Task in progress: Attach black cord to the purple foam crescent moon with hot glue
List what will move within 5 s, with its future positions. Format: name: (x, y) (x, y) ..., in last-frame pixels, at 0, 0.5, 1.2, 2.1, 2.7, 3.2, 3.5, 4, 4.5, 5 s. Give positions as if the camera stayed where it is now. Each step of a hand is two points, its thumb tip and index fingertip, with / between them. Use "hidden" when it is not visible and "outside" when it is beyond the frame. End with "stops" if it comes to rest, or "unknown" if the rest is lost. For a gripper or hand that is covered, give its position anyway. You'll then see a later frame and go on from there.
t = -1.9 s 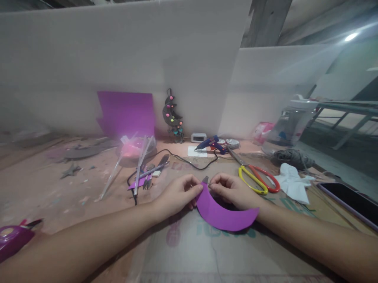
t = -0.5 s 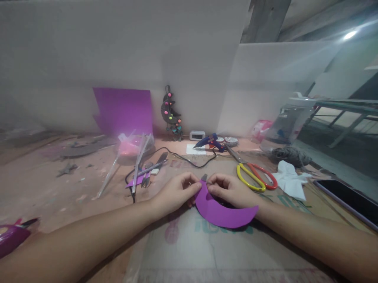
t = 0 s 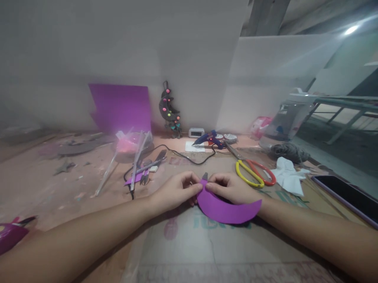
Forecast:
purple foam crescent moon: (223, 212) (221, 219) (220, 225) (220, 225) (220, 225) (219, 224) (220, 224) (223, 209) (218, 211) (217, 210)
left hand: (205, 186)/(200, 187) (202, 183)/(203, 180) (203, 184)/(206, 182) (204, 185)/(202, 189) (205, 185)/(202, 191) (204, 185)/(203, 189) (204, 185)/(202, 189) (205, 185)/(204, 184) (203, 179)/(197, 185) (203, 179)/(197, 184)
right hand: (205, 186)/(209, 193) (203, 193)/(209, 198) (201, 198)/(206, 202) (202, 200)/(206, 204) (203, 200)/(209, 204) (202, 199)/(207, 202) (203, 200)/(207, 203) (207, 180)/(211, 186) (208, 178)/(210, 182) (207, 177)/(207, 182)

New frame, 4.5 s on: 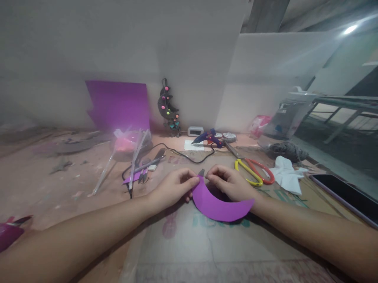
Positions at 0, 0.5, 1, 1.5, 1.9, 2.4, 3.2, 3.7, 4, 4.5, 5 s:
purple foam crescent moon: (217, 209) (216, 209) (218, 212) (218, 224) (217, 224) (217, 226) (217, 226) (217, 226) (215, 219) (211, 202) (213, 200)
thin dark cord: (206, 178) (205, 178) hidden hidden hidden hidden hidden hidden hidden (209, 167) (207, 168)
left hand: (202, 178)/(196, 184) (202, 178)/(196, 182) (204, 183)/(197, 185) (204, 182)/(200, 186) (204, 183)/(200, 190) (203, 185)/(201, 189) (204, 183)/(200, 191) (205, 185)/(202, 189) (203, 182)/(203, 185) (203, 176)/(198, 183) (206, 181)/(200, 183)
right hand: (207, 176)/(209, 180) (206, 175)/(206, 181) (203, 188)/(209, 194) (201, 199)/(210, 203) (201, 200)/(209, 203) (201, 202)/(210, 203) (201, 202)/(212, 203) (200, 202)/(212, 204) (202, 191)/(212, 197) (210, 172)/(211, 185) (209, 170)/(204, 169)

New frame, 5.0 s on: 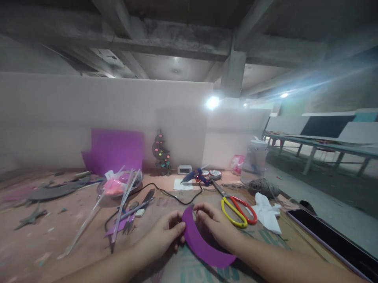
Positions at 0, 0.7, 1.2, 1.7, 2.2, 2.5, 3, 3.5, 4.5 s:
purple foam crescent moon: (201, 247) (191, 253) (187, 239) (185, 245) (184, 243) (184, 244) (184, 246) (185, 248) (185, 251)
thin dark cord: (194, 210) (186, 235) (190, 218) (192, 224) (191, 220) (191, 218) (191, 240) (192, 242) (191, 243)
left hand: (193, 224)/(188, 227) (186, 237)/(192, 220) (187, 221)/(183, 232) (187, 221)/(181, 238) (185, 221)/(179, 235) (186, 222)/(179, 237) (186, 224)/(181, 239) (186, 226)/(181, 240) (186, 227)/(186, 241)
right hand: (196, 211)/(192, 211) (188, 233)/(193, 239) (193, 216)/(197, 229) (194, 220)/(203, 236) (200, 214)/(202, 227) (201, 210)/(204, 224) (214, 186)/(213, 187) (202, 181)/(201, 173) (191, 184)/(190, 185)

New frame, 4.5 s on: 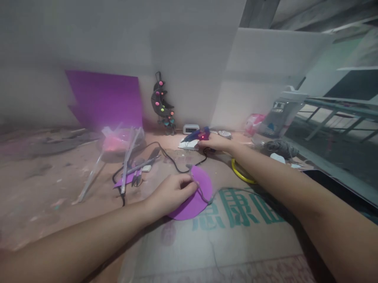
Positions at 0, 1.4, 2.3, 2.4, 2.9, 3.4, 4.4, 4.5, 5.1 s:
blue hot glue gun: (198, 136) (234, 171) (230, 174) (230, 176) (231, 176) (230, 177) (231, 174) (231, 174) (235, 158)
left hand: (197, 184)/(197, 195) (194, 183)/(188, 194) stops
right hand: (200, 143)/(199, 145) (223, 179)/(224, 185) (219, 182)/(222, 188) (220, 182)/(221, 186) (220, 184)/(221, 189) (219, 183)/(222, 185) (220, 180)/(224, 182) (220, 181)/(225, 182) (228, 164)/(224, 174)

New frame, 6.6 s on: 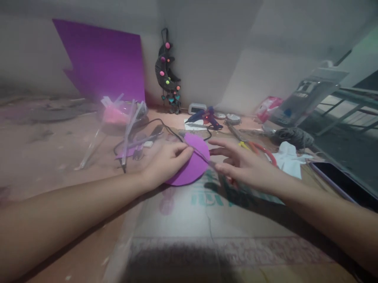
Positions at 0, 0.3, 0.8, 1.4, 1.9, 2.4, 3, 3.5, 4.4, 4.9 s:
purple foam crescent moon: (195, 167) (195, 168) (200, 189) (200, 189) (200, 194) (202, 202) (203, 203) (202, 187) (215, 182) (215, 187)
thin dark cord: (201, 156) (202, 153) (206, 163) (207, 156) (208, 157) (209, 162) (209, 164) (208, 152) (208, 148) (206, 150)
left hand: (192, 149)/(184, 163) (193, 150)/(182, 162) (201, 168)/(187, 179) (200, 168)/(187, 178) (201, 175)/(188, 182) (202, 183)/(189, 190) (203, 183)/(190, 191) (203, 167)/(189, 178) (196, 149)/(198, 148) (198, 150)/(198, 156)
right hand: (213, 165)/(206, 142) (212, 162)/(212, 159) (217, 151)/(209, 135) (214, 155)/(212, 156) (214, 151)/(214, 157) (209, 156)/(214, 160) (209, 158)/(211, 162) (210, 166)/(215, 172) (214, 152)/(222, 165) (212, 156)/(219, 168)

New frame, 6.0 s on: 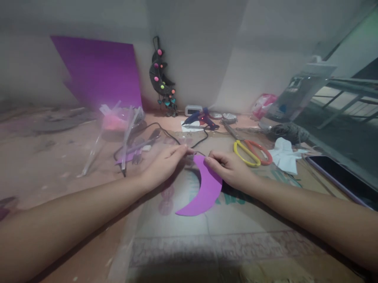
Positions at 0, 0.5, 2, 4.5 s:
left hand: (188, 146)/(195, 155) (195, 154)/(194, 160) (193, 151)/(195, 151) unknown

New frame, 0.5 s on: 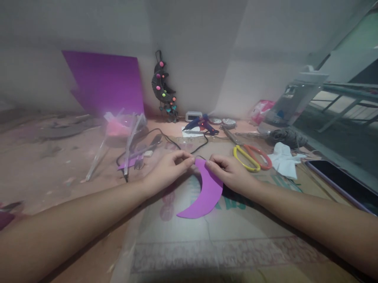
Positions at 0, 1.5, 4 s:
left hand: (196, 158)/(194, 165) (193, 156)/(195, 156) unknown

